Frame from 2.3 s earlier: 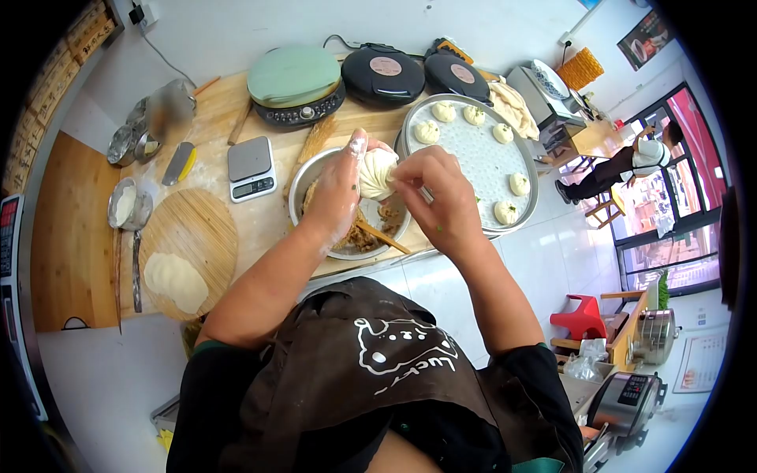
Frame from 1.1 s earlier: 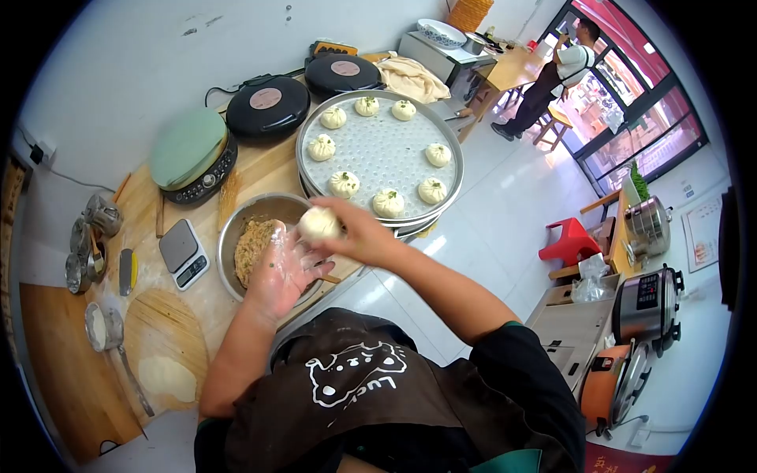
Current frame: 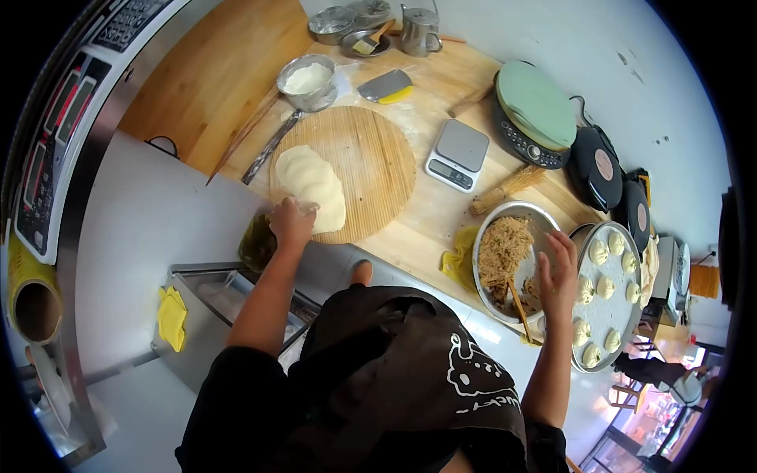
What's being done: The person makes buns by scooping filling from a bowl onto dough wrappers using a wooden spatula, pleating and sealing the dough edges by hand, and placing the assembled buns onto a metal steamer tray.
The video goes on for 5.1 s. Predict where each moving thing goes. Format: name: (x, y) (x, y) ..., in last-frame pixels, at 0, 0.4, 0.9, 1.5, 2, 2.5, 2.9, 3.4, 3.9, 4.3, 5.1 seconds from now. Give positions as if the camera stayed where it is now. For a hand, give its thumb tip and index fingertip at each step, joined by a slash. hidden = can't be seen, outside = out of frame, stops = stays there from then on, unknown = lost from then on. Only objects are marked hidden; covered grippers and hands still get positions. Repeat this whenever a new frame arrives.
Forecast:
dough wrapper / white bun: (319, 201) (334, 202) (415, 226) (459, 231) (460, 259) (466, 277) (466, 277) (465, 277) (469, 268) (503, 250) (525, 265)
wooden spatula: (519, 307) (518, 304) (515, 299) (513, 294) (515, 286) (519, 285) (523, 285) (514, 291) (507, 298) (559, 284) (550, 267)
left hand: (313, 209)/(295, 202) (329, 203)/(314, 200) (402, 197)/(402, 195) (433, 208)/(461, 207) (442, 236)/(464, 237) (459, 256)/(474, 259) unknown
right hand: (544, 255)/(550, 237) (494, 253)/(494, 237) (458, 219)/(453, 200) (518, 302)/(528, 299) (536, 309)/(536, 301) (514, 299)/(515, 292) (539, 299)/(541, 295) (532, 303)/(532, 299) (523, 301)/(519, 304) (570, 294)/(561, 292) (557, 305)/(562, 287)

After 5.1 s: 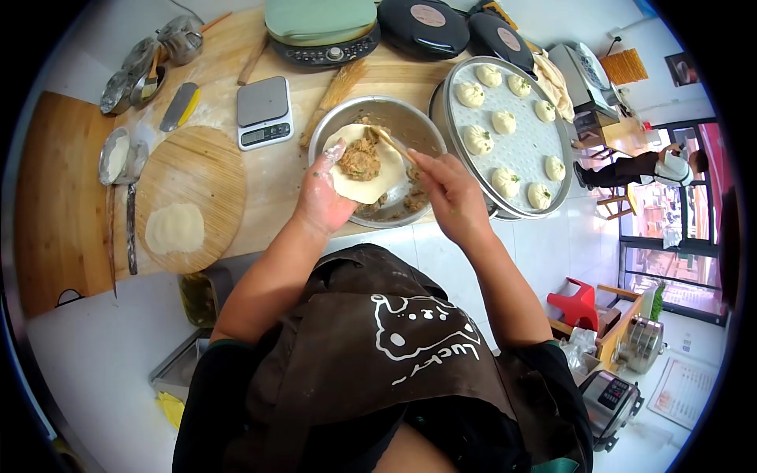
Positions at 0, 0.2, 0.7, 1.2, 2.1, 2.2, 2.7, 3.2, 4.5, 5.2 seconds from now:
dough wrapper / white bun: (363, 163) (356, 163) (272, 130) (261, 104) (261, 104) (261, 104) (261, 102) (247, 80) (340, 156) (356, 167)
wooden spatula: (396, 145) (380, 165) (393, 158) (390, 175) (373, 155) (362, 146) (276, 96) (249, 80) (403, 152) (411, 220)
left hand: (338, 140)/(361, 132) (332, 141)/(356, 134) (253, 115)/(267, 105) (234, 92)/(239, 93) (238, 104)/(238, 111) (244, 107)/(242, 113) (240, 94)/(242, 95) (204, 86)/(239, 63) (310, 132)/(336, 125) (334, 144)/(361, 138)
right hand: (427, 178)/(416, 156) (424, 192)/(406, 168) (423, 188)/(414, 167) (414, 202)/(406, 182) (397, 181)/(389, 164) (381, 166)/(372, 148) (299, 112)/(296, 107) (292, 117)/(275, 93) (422, 191)/(419, 165) (405, 165)/(391, 164)

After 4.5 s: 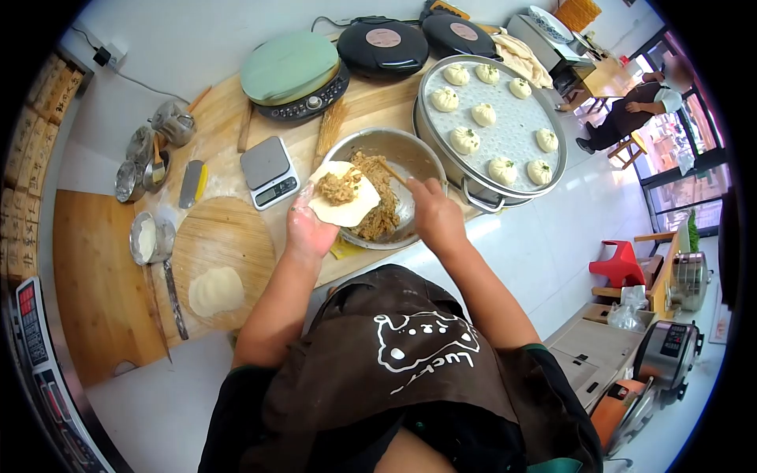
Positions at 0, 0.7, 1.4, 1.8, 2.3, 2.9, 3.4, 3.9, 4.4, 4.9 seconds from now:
dough wrapper / white bun: (343, 194) (357, 201) (356, 205) (351, 206) (364, 212) (375, 220) (380, 217) (386, 219) (386, 224) (383, 226)
wooden spatula: (394, 175) (420, 232) stops
left hand: (310, 181)/(331, 168) (331, 187)/(354, 174) (325, 194)/(350, 177) (319, 197)/(343, 177) (349, 197)/(358, 183) (367, 204)/(375, 190) (380, 200)/(381, 186) (384, 203)/(391, 190) (387, 204)/(400, 195) (391, 213)/(399, 203)
right hand: (423, 204)/(413, 181) (398, 186)/(386, 189) (398, 182)/(391, 159) (400, 195)/(404, 184) (386, 197)/(389, 192) (394, 198)/(395, 191) (395, 199)/(397, 189) (399, 201)/(400, 193) stops

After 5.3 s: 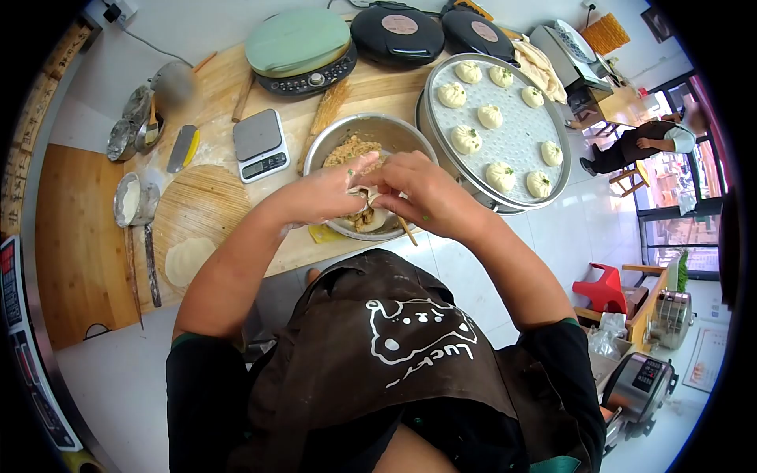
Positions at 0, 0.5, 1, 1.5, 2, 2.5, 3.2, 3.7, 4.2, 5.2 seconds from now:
dough wrapper / white bun: (367, 209) (364, 209) (374, 167) (381, 161) (379, 189) (382, 198) (379, 215) (388, 188) stops
left hand: (374, 201)/(379, 158) (375, 208)/(376, 181) (368, 170)/(388, 147) (350, 131)/(385, 129) (381, 170)/(391, 156) (388, 183)/(398, 173) (376, 205)/(396, 165) (383, 158)/(406, 150) (395, 175)/(406, 166) (392, 169)/(405, 162)
right hand: (379, 200)/(375, 190) (387, 195)/(383, 183) (404, 162)/(407, 151) (415, 159)/(415, 156) (407, 181)/(410, 164) (408, 194)/(411, 181) (402, 214)/(402, 200) (407, 187)/(418, 179) (413, 188)/(416, 175) (410, 185)/(414, 174)

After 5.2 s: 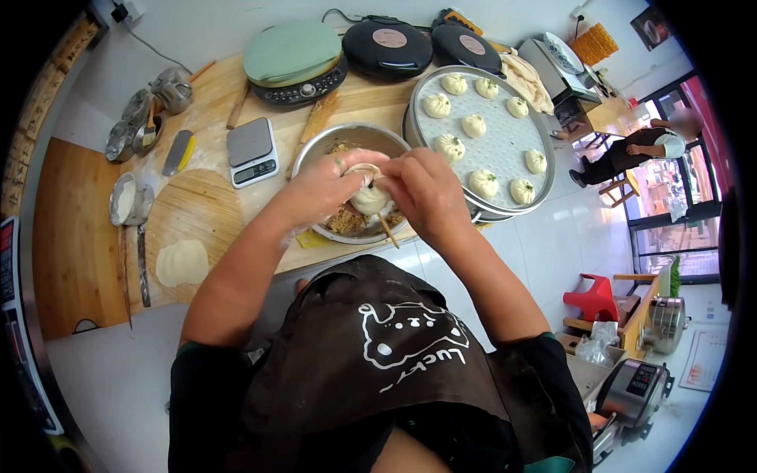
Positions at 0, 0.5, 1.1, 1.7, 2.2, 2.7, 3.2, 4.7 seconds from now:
dough wrapper / white bun: (369, 192) (370, 182) (367, 181) (369, 174) (368, 179) (367, 182) (374, 195) (439, 147)
left hand: (371, 168)/(385, 164) (339, 136)/(389, 153) (353, 124)/(383, 139) (337, 120)/(385, 138) (345, 117)/(396, 149) (362, 132)/(393, 163) (383, 146)/(397, 183) (458, 161)/(453, 131)
right hand: (388, 184)/(391, 173) (388, 177)/(392, 161) (386, 182)/(386, 164) (387, 180)/(395, 163) (390, 186)/(393, 170) (396, 192)/(397, 180) (402, 199)/(402, 190) (546, 178)/(556, 171)

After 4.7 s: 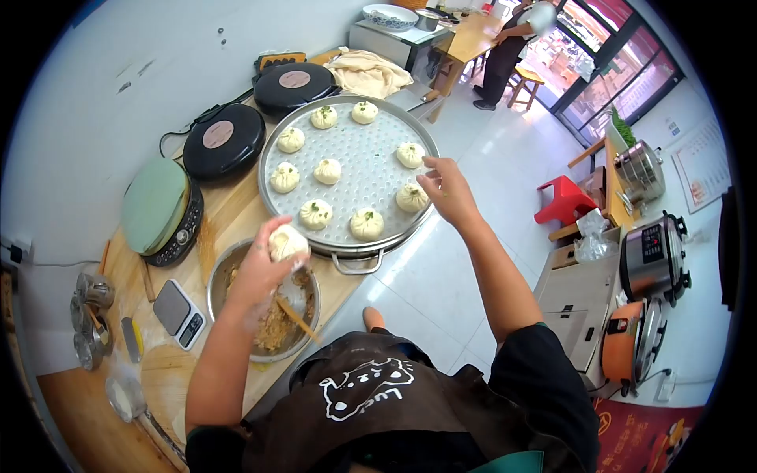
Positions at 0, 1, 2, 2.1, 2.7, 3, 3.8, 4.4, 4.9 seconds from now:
dough wrapper / white bun: (287, 245) (395, 126) stops
left hand: (304, 256)/(290, 220) (399, 132)/(389, 108) (399, 162)/(397, 155) (382, 149)/(381, 136) (311, 150)/(310, 140) (278, 178)/(275, 169) (265, 201)/(261, 191) (220, 275)/(212, 259) (219, 325)/(211, 307)
right hand: (418, 179)/(426, 161) (424, 160)/(425, 130) (416, 161)/(414, 136) (412, 143)/(415, 120) (358, 121)/(361, 101) (358, 119)/(347, 105) (395, 137)/(386, 123) (396, 163)/(391, 152) (361, 219)/(359, 194)

